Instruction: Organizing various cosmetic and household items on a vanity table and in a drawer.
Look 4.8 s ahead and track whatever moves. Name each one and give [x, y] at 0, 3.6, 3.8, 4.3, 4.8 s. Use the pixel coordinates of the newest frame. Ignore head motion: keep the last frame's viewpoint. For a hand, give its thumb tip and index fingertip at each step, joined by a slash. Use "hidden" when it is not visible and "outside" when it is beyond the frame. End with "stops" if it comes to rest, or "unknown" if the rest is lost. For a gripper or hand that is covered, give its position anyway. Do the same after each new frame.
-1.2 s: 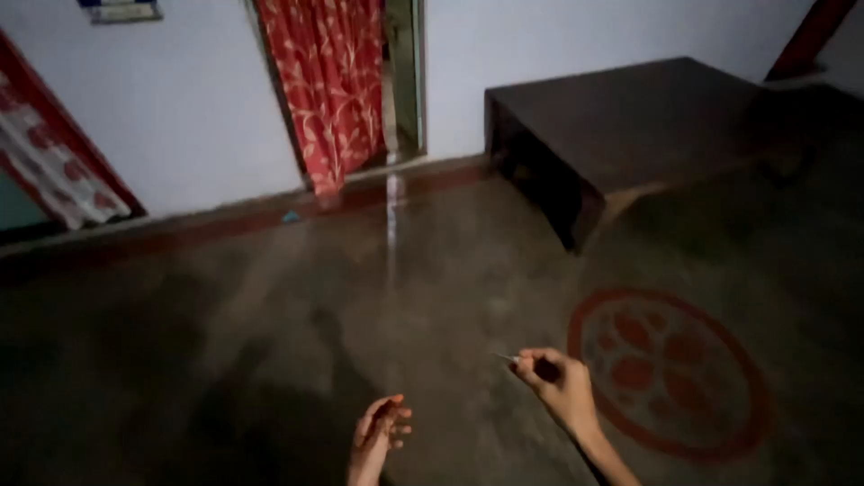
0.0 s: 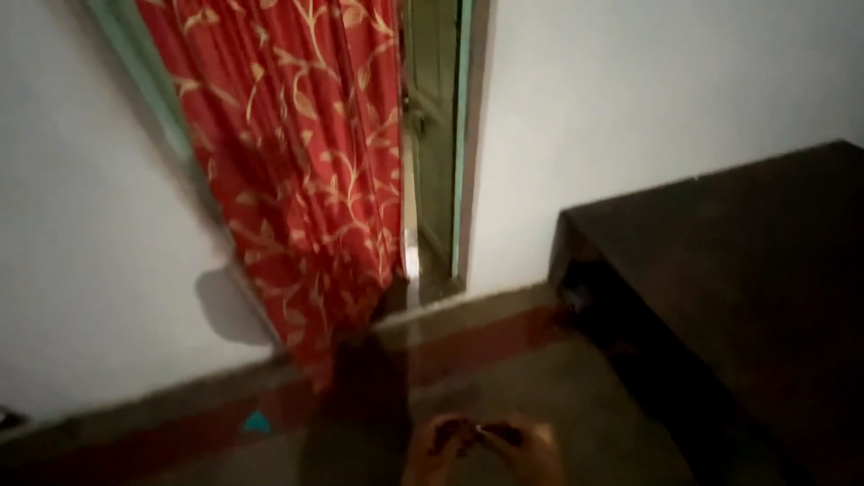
small metal hair pin: [479, 429] [532, 37] [544, 33] [563, 39] [555, 67]
right hand: [488, 427]/[486, 425] [533, 34]/[532, 35] [546, 31]/[544, 32] [564, 36]/[562, 38] [553, 65]/[551, 67]

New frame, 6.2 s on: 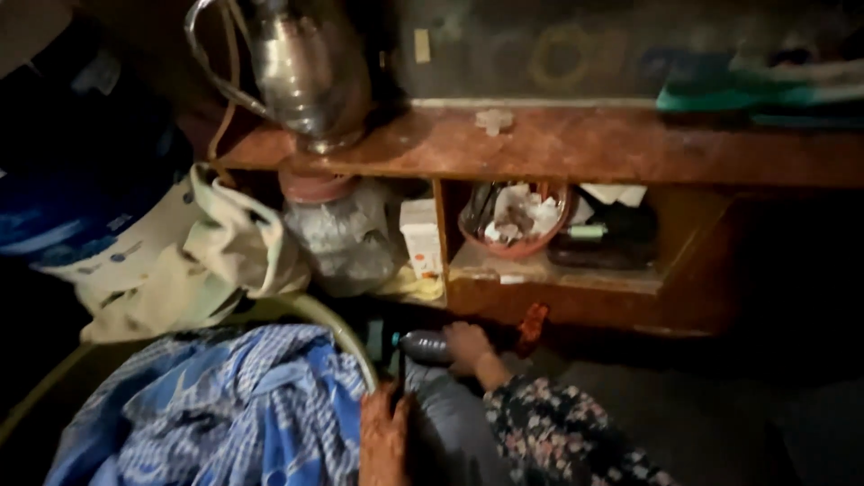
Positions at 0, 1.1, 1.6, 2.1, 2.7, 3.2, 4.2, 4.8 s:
plastic oil bottle with teal cap: [431, 348] [406, 220] [400, 80] [412, 29] stops
wooden drawer with red tassel: [547, 308] [547, 308] [547, 308] [547, 308] [540, 298] [535, 299] [557, 299] [565, 312]
right hand: [454, 371]/[451, 336] [385, 258]/[428, 200] [382, 108]/[426, 73] [484, 206]/[487, 199] [526, 297]/[527, 304] [517, 299]/[521, 308] [545, 371]/[543, 369] [546, 374]/[551, 371]

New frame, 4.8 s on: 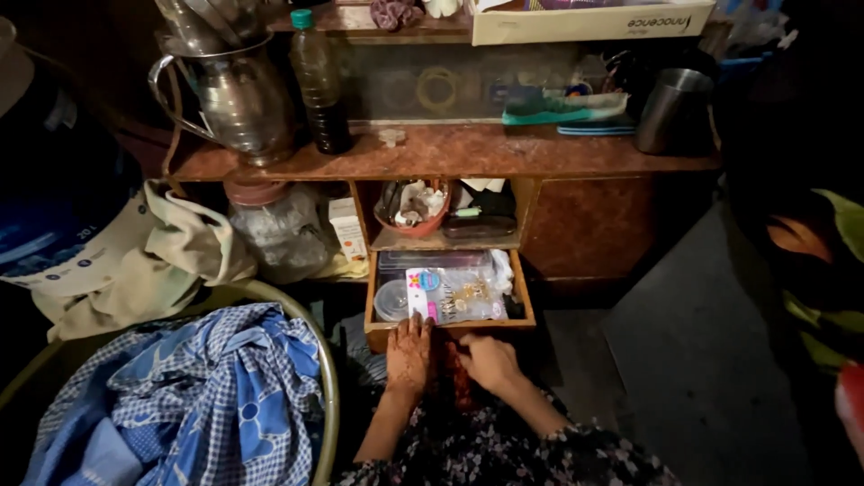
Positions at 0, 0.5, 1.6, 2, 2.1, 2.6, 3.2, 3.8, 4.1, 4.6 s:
mauve scrunchie: [396, 12] [396, 12] [396, 12] [396, 12] [396, 12] [395, 12] [428, 196] [435, 246] [460, 276] [470, 270]
left hand: [427, 347]/[427, 315] [459, 354]/[444, 316] [440, 234]/[427, 207] [440, 222]/[427, 187] [439, 234]/[427, 195] [434, 234]/[421, 202] [401, 190]/[417, 194] [379, 232]/[387, 237] [445, 282]/[435, 265] [418, 327]/[408, 304]
right hand: [462, 349]/[467, 347] [495, 286]/[491, 271] [474, 125]/[472, 126] [416, 59]/[415, 20] [406, 48]/[410, 2] [404, 30]/[397, 16] [439, 187]/[430, 172] [491, 236]/[474, 233] [472, 269]/[464, 254] [483, 270]/[477, 258]

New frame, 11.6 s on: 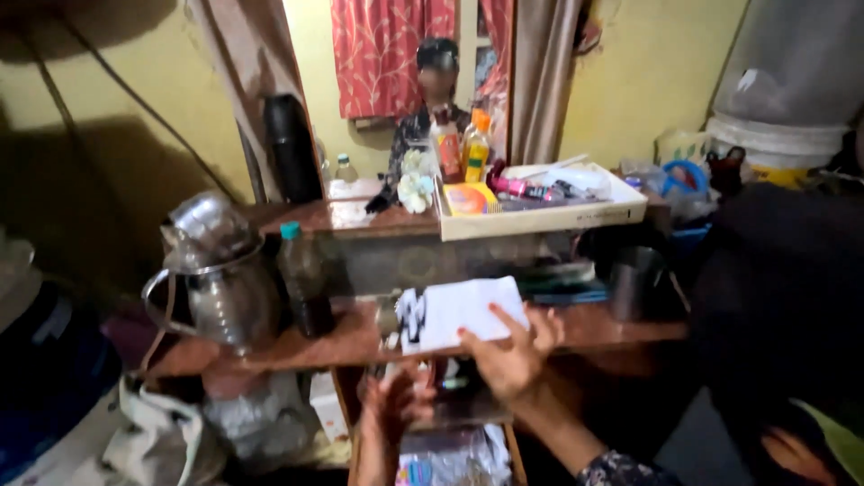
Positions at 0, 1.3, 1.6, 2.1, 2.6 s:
white card of black hair clips: [462, 313] [415, 401] [417, 409] [391, 412] [363, 447]
left hand: [361, 371]/[409, 359] [398, 384]/[402, 380] [412, 396]/[402, 400] [387, 395]/[382, 401] [362, 439]/[364, 435]
right hand: [472, 337]/[468, 327] [422, 394]/[424, 384] [428, 431]/[432, 403] [417, 442]/[424, 433] [439, 441]/[443, 429]

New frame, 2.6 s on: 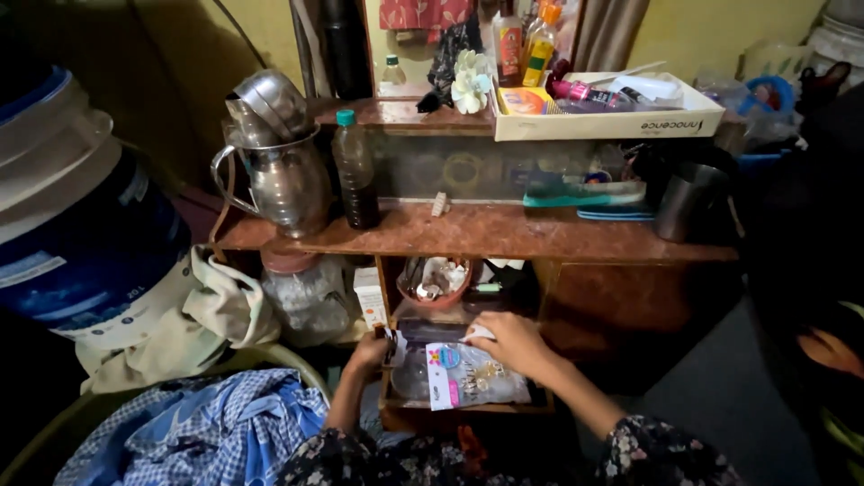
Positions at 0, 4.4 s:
right hand: [469, 342]/[474, 333] [498, 344]/[502, 337]

